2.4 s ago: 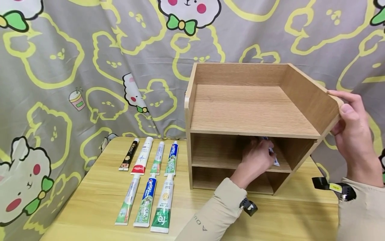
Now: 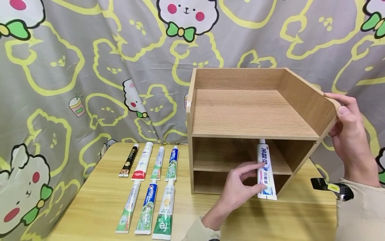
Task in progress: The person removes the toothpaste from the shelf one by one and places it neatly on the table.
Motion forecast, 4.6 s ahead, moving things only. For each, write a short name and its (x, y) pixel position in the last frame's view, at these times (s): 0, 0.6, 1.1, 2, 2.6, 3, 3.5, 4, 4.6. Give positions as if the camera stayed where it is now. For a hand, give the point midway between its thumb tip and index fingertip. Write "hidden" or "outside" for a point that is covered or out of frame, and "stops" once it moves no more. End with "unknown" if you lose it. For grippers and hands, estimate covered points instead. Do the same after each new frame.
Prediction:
white and blue toothpaste tube: (265, 171) (264, 179) (258, 183) (227, 184) (206, 183) (192, 180) (171, 179) (153, 180) (137, 185)
left hand: (267, 177) (265, 187) (259, 193) (229, 195) (206, 195) (191, 192) (168, 190) (150, 191) (133, 195)

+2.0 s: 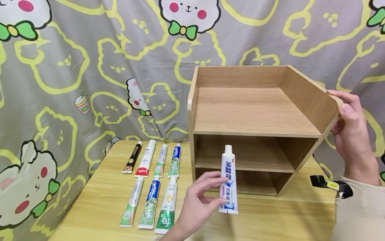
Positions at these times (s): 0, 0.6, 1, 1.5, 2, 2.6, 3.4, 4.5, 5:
white and blue toothpaste tube: (228, 181) (207, 180) (194, 176) (173, 175) (155, 176) (140, 180) (123, 186) (116, 198) (117, 201)
left hand: (229, 191) (206, 191) (192, 188) (170, 186) (152, 186) (136, 191) (119, 194) (111, 202) (112, 205)

